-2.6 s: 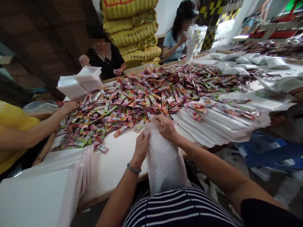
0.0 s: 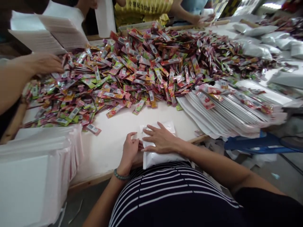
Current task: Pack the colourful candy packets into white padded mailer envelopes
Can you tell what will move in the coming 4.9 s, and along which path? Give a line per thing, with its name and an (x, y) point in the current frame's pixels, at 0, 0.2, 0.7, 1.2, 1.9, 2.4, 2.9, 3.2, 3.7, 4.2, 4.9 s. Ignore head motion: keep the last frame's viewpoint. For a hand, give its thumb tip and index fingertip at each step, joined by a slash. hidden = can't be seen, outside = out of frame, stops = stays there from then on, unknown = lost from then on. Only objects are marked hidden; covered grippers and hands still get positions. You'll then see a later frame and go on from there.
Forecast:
white padded mailer envelope: (160, 146) (161, 146) (163, 137) outside hidden hidden hidden hidden hidden hidden hidden
bunch of colourful candy packets: hidden hidden hidden hidden hidden (136, 126) (130, 124) (126, 132) (149, 147) (142, 152) (142, 152)
left hand: (141, 139)/(138, 134) (143, 134)/(139, 131) (147, 127)/(137, 117) (145, 127)/(141, 124) (111, 114)/(101, 107) (119, 131)/(124, 125) (130, 120)/(121, 116) (125, 135)/(123, 129) (143, 150)/(147, 140) (121, 109)/(116, 111) (127, 136)/(124, 136)
right hand: (145, 151)/(144, 141) (147, 146)/(142, 137) (160, 128)/(163, 125) outside/(276, 9) (128, 115)/(125, 110) (149, 132)/(147, 130) (134, 108)/(135, 106) (134, 113)/(139, 113) (148, 127)/(145, 127) (130, 104)/(133, 104) (152, 118)/(151, 117)

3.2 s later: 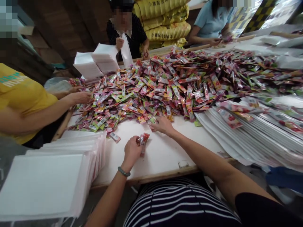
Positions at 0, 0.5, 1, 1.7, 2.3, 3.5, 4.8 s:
white padded mailer envelope: (40, 186) (40, 186) (40, 186) (40, 186) (40, 186) (37, 191) (131, 148)
bunch of colourful candy packets: (143, 142) (164, 160) (158, 164) (158, 164) (160, 153) (153, 165) (156, 148)
left hand: (142, 144)/(140, 139) (159, 162)/(163, 152) (140, 120)/(135, 121) (144, 146)/(141, 145) (153, 154)/(156, 151) (62, 202)/(68, 182) (148, 153)/(150, 142)
right hand: (151, 124)/(156, 124) (165, 139)/(162, 139) (148, 116)/(151, 115) (169, 130)/(168, 129) (166, 143)/(159, 140) (165, 162)/(151, 162) (163, 152)/(154, 149)

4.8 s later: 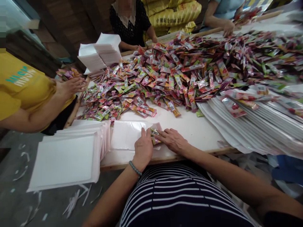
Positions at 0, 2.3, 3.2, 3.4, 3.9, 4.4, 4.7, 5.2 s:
white padded mailer envelope: (132, 136) (97, 140) (145, 150) stops
bunch of colourful candy packets: (155, 136) (111, 132) hidden hidden hidden hidden hidden hidden
bunch of colourful candy packets: hidden hidden (153, 118) (156, 123) (153, 124) (151, 124) (150, 126) (152, 124)
left hand: (148, 140)/(150, 131) (112, 142)/(117, 117) (145, 122)/(150, 115) (143, 127)/(148, 118) (141, 124)/(147, 119) (142, 125)/(146, 122) (144, 127)/(145, 124) (143, 122)/(146, 122)
right hand: (162, 140)/(154, 137) (178, 87)/(178, 91) (166, 124)/(162, 120) (170, 124)/(166, 125) (168, 121)/(166, 123) (160, 119)/(161, 119) (162, 122)/(162, 123) (165, 117)/(162, 115)

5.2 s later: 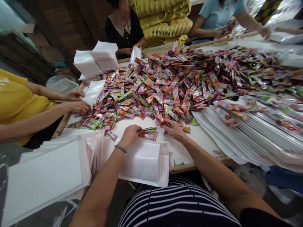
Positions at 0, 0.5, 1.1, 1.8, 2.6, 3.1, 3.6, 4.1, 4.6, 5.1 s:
bunch of colourful candy packets: (148, 133) (146, 129) (148, 135) (148, 132) (156, 133) (160, 140) (160, 140) (161, 139) (161, 139) (157, 139)
left hand: (139, 131)/(142, 131) (140, 126)/(141, 127) (140, 133)/(143, 133) (146, 132)/(148, 125) (148, 134)/(152, 132) (148, 140)/(154, 137) (150, 142)/(156, 139) (150, 141)/(155, 139) (150, 142)/(155, 135) (152, 141)/(158, 126)
right hand: (162, 127)/(159, 125) (165, 124)/(166, 122) (175, 134)/(173, 135) (152, 131)/(150, 130) (183, 143)/(181, 138) (179, 132)/(176, 132) (162, 137)/(160, 136) (177, 123)/(175, 120) (173, 131)/(168, 124) (155, 145)/(154, 132)

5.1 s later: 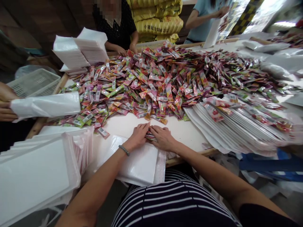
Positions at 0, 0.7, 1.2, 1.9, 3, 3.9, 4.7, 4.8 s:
white padded mailer envelope: (136, 161) (130, 159) (123, 153) (130, 142) (153, 111) (169, 137) (170, 166) (168, 161)
bunch of colourful candy packets: (151, 136) (161, 119) (153, 151) (154, 137) (147, 107) (166, 136) hidden hidden
left hand: (146, 137)/(151, 122) (152, 158)/(156, 159) (143, 159)/(144, 139) (149, 153)/(152, 132) (151, 132)/(127, 105) (160, 144)/(155, 127) (155, 128)/(152, 124) (154, 125)/(152, 123)
right hand: (148, 141)/(148, 129) (165, 128)/(160, 123) (162, 153)/(150, 148) (155, 141)/(150, 139) (155, 128)/(155, 121) (170, 141)/(167, 131) (174, 126)/(169, 128) (174, 123)/(170, 127)

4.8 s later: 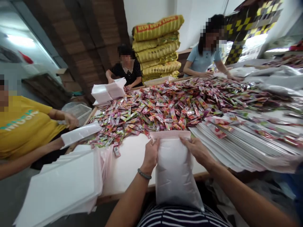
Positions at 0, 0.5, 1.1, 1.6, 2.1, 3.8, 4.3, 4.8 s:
white padded mailer envelope: (175, 170) (179, 171) (177, 166) (178, 169) (179, 172) (172, 168) (190, 161) hidden
white adhesive backing strip: (170, 134) (167, 133) (229, 133) hidden hidden hidden hidden hidden
left hand: (162, 140)/(161, 139) (167, 136)/(167, 134) (166, 137)/(166, 136) (170, 147)/(166, 142) (159, 153)/(167, 149) (159, 155)/(154, 152) unknown
right hand: (179, 138)/(178, 143) (168, 133)/(165, 135) (227, 140)/(227, 145) (179, 148)/(178, 146) (186, 148)/(183, 148) (162, 147)/(160, 143) (178, 148)/(181, 144) unknown

